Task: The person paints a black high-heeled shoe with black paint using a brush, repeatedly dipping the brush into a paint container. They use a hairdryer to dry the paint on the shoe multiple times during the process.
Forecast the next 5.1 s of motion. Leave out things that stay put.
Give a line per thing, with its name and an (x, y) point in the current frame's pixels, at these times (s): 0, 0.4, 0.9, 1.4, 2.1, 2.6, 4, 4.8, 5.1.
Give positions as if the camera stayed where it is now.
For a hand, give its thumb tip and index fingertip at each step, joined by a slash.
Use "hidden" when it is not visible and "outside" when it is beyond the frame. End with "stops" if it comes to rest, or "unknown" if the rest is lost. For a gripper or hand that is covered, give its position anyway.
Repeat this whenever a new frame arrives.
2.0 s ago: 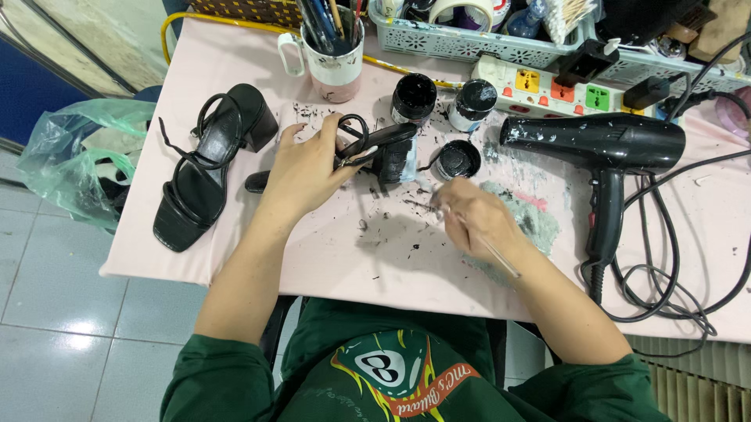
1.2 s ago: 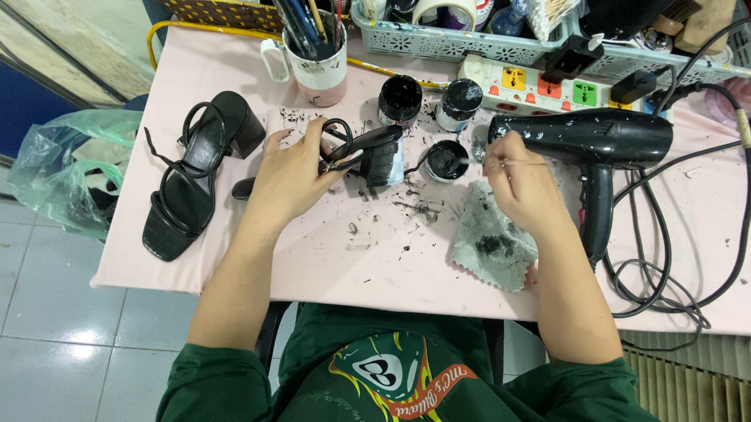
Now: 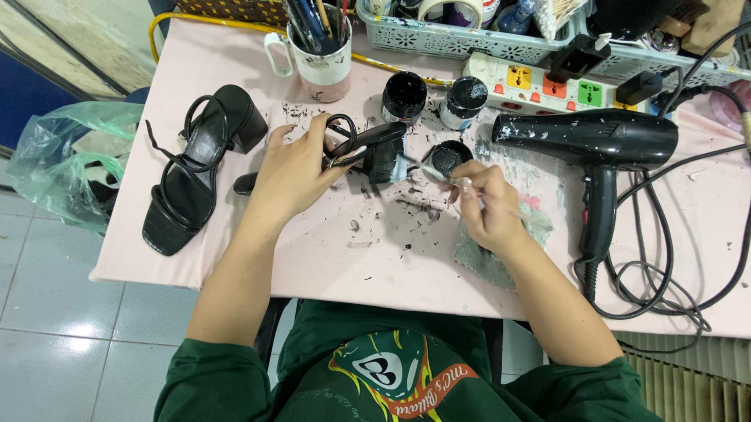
thin clear-handled paintbrush: (459, 185) (461, 188) (470, 202) (460, 218) (467, 192) (465, 205) (523, 161) (457, 223) (458, 221)
right hand: (467, 180)/(474, 183) (465, 181)/(471, 184) (455, 193)/(462, 190) (449, 202)/(454, 203) (460, 183)/(467, 190) (456, 188)/(461, 196) (502, 160)/(502, 161) (445, 211)/(455, 214) (446, 205)/(454, 208)

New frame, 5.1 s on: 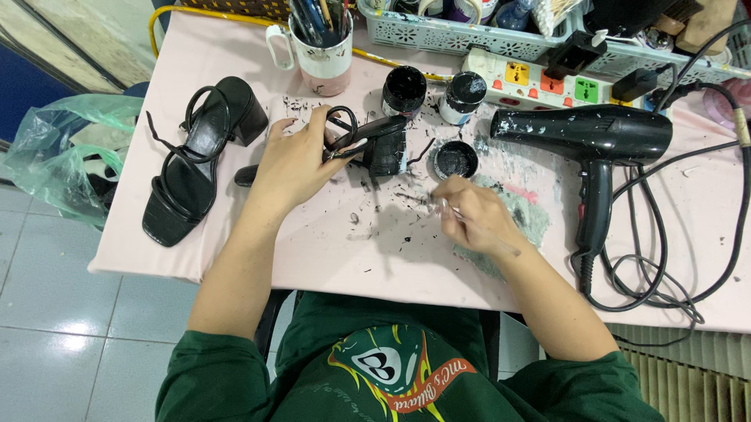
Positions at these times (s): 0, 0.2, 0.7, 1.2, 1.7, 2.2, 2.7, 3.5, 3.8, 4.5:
thin clear-handled paintbrush: (459, 215) (458, 212) (462, 212) (448, 220) (443, 227) (445, 197) (462, 199) (454, 223) (473, 207) (519, 159)
right hand: (446, 198)/(455, 201) (449, 201)/(456, 200) (449, 197)/(456, 201) (435, 204)/(443, 205) (425, 209)/(434, 206) (431, 188)/(442, 190) (437, 187)/(446, 187) (437, 202)/(438, 199) (449, 187)/(460, 186) (505, 157)/(509, 157)

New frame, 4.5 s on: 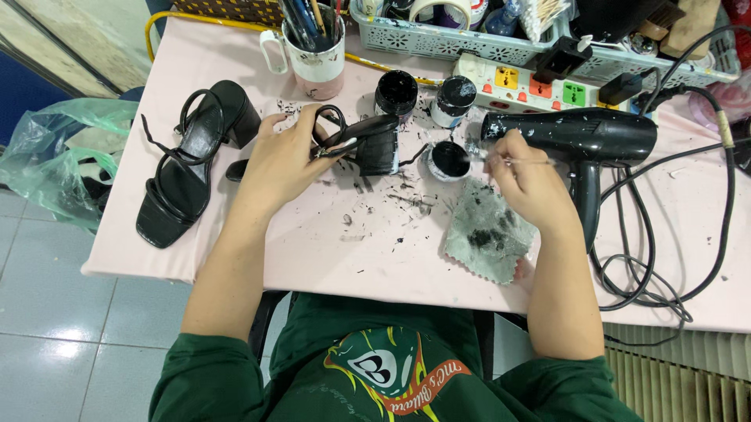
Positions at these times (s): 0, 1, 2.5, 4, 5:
thin clear-handled paintbrush: (508, 161) (478, 201) (513, 183) (507, 214) (481, 231)
left hand: (338, 155)/(322, 115) (331, 153)/(328, 98) (344, 152)/(333, 106) (337, 154)/(329, 103) (334, 144)/(328, 98)
right hand: (495, 158)/(499, 159) (473, 197)/(480, 192) (517, 176)/(522, 175) (503, 197)/(510, 202) (467, 210)/(473, 212)

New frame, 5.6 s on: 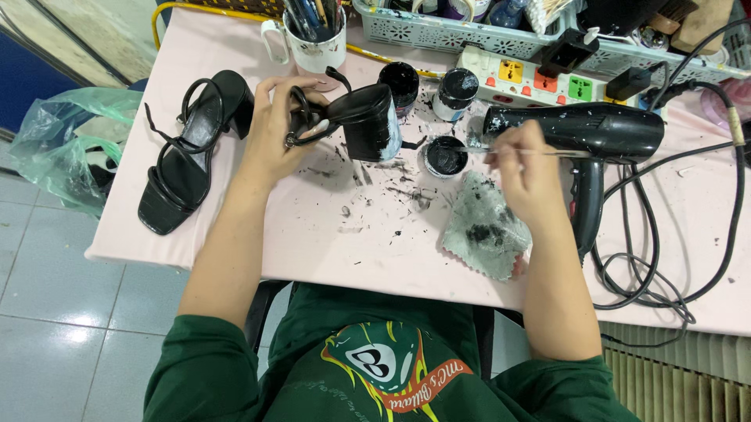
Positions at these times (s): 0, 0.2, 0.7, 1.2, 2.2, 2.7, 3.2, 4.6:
thin clear-handled paintbrush: (522, 151) (507, 150) (524, 163) (456, 236) (465, 226) (465, 225) (474, 225) (461, 239)
right hand: (502, 145)/(503, 147) (491, 149)/(494, 151) (519, 153)/(522, 156) (446, 222)/(455, 227) (456, 210)/(459, 208) (448, 206)/(459, 210) (458, 204)/(466, 204) (444, 211)/(447, 208)

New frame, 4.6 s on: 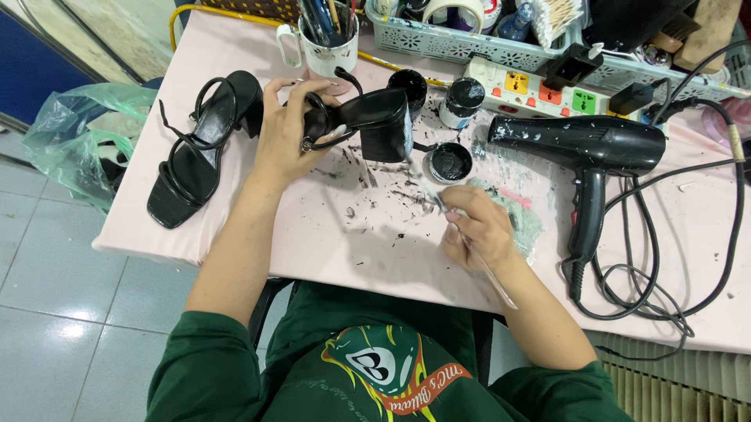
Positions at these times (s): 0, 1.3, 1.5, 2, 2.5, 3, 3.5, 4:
black block-heel sandal with pale blue heel patch: (352, 118) (361, 128) (370, 135) (369, 133) (367, 130) stops
thin clear-handled paintbrush: (467, 241) (592, 185) (595, 186) (573, 225) (502, 259) (539, 218) (516, 232) (507, 242)
left hand: (340, 133)/(326, 84) (358, 151)/(328, 95) (371, 152)/(343, 113) (352, 136)/(350, 92) (355, 134)/(349, 88) stops
right hand: (450, 213)/(454, 210) (619, 205)/(614, 199) (628, 196)/(621, 193) (568, 215)/(572, 212) (485, 237)/(498, 242) (533, 203)/(545, 209) (504, 209)/(516, 218) (499, 219)/(515, 223)

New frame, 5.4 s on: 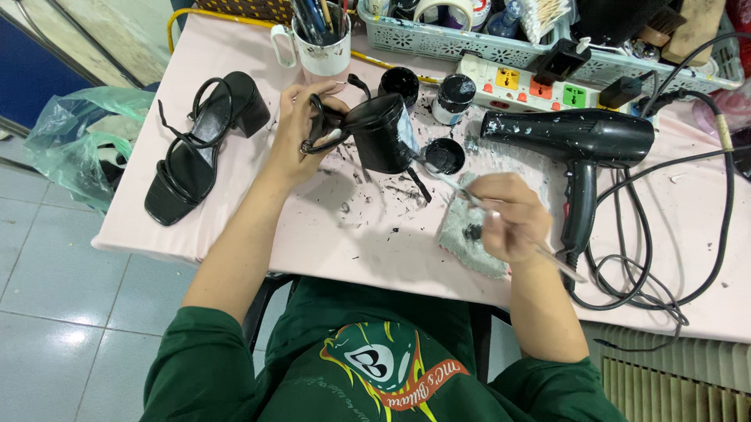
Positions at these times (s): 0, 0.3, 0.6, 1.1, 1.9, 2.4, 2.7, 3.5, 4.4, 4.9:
black block-heel sandal with pale blue heel patch: (356, 124) (355, 125) (355, 126) (350, 136) (353, 139) (353, 139) (352, 140) (353, 139) (353, 138) (354, 131)
thin clear-handled paintbrush: (496, 216) (497, 219) (542, 159) (503, 151) (502, 233) (509, 204) (519, 192) (508, 237) (515, 195) (482, 252)
right hand: (494, 204)/(500, 206) (493, 203)/(500, 206) (516, 150)/(520, 152) (479, 150)/(487, 149) (490, 212)/(490, 216) (510, 187)/(517, 188) (523, 177)/(530, 177) (492, 214)/(495, 216) (511, 181)/(519, 183) (465, 232)/(473, 233)

